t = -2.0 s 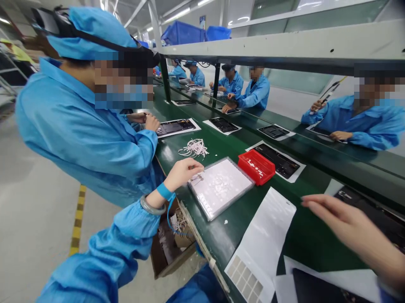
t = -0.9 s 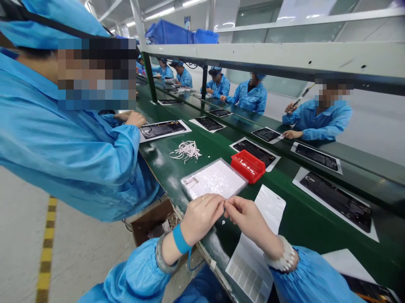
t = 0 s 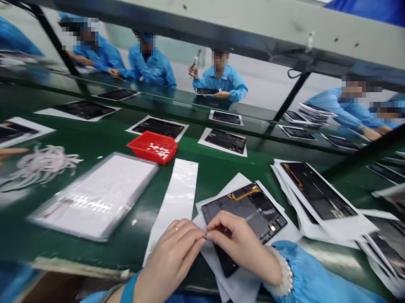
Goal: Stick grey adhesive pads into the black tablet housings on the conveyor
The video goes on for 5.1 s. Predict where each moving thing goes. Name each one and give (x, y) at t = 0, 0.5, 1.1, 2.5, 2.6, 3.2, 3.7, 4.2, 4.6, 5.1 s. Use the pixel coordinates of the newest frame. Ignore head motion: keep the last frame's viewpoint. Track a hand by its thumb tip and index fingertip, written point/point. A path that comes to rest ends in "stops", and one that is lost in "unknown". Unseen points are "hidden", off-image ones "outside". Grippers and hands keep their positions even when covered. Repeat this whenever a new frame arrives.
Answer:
black tablet housing on white sheet: (246, 219) (246, 219) (246, 219) (254, 167) (258, 142) (241, 145) (216, 150) stops
small white-backed adhesive piece: (206, 235) (274, 227) (271, 230) hidden hidden hidden hidden hidden hidden hidden
left hand: (202, 238)/(206, 244) (226, 265)/(230, 253) (221, 267)/(228, 253) unknown
right hand: (206, 234)/(207, 239) (276, 223)/(276, 231) (273, 228)/(273, 231) (281, 149)/(279, 153) (284, 135)/(282, 140) unknown

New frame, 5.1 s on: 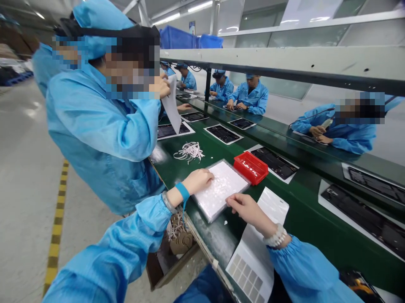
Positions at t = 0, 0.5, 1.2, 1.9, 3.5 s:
black tablet housing on white sheet: (361, 288) (361, 288) (361, 288) (361, 288) outside
small white-backed adhesive piece: hidden (218, 185) (225, 183) (283, 269) hidden
left hand: (215, 182)/(214, 179) (212, 185)/(218, 184) (221, 184)/(224, 186) (284, 270)/(277, 284) outside
right hand: (229, 200)/(227, 205) (224, 189)/(220, 193) (227, 186)/(225, 189) (286, 273)/(283, 278) outside

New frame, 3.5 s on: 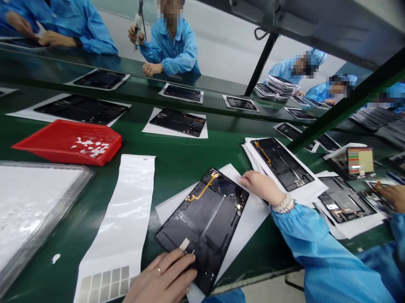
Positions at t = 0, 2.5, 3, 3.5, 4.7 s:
black tablet housing on white sheet: (204, 226) (168, 139) stops
black tablet housing on white sheet: (282, 163) hidden (229, 205) (207, 221) (207, 221)
left hand: (187, 282)/(196, 274) (56, 267)/(78, 249) (123, 279)/(127, 256) (122, 263)/(121, 262) (177, 277)/(188, 258)

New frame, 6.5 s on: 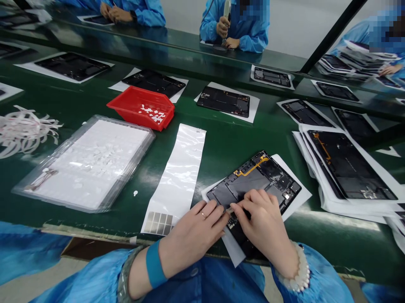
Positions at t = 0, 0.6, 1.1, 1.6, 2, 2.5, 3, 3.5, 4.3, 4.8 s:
small white-backed adhesive piece: hidden hidden hidden hidden hidden hidden outside (68, 223) (100, 192) (205, 229)
left hand: (225, 227)/(229, 214) (227, 219)/(229, 214) (228, 221)/(229, 212) (226, 223)/(224, 209) (224, 244)/(228, 217) (41, 178)/(40, 181) outside/(13, 174) (68, 241)/(87, 231) (52, 186)/(72, 165) (199, 228)/(204, 236)
right hand: (236, 203)/(239, 211) (248, 192)/(248, 194) (248, 191)/(249, 194) (248, 192)/(249, 194) (249, 196)/(249, 196) unknown

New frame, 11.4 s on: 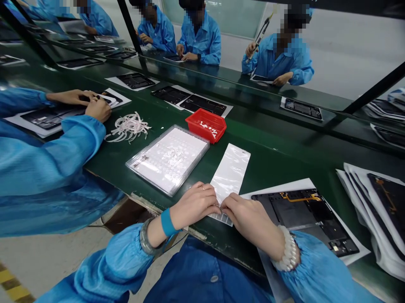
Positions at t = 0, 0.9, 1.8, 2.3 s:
grey adhesive pad: (221, 210) (267, 228) stops
left hand: (224, 210)/(215, 208) (260, 240)/(267, 237) (263, 241)/(264, 233) (261, 241)/(266, 230)
right hand: (225, 208)/(223, 213) (275, 224)/(272, 232) stops

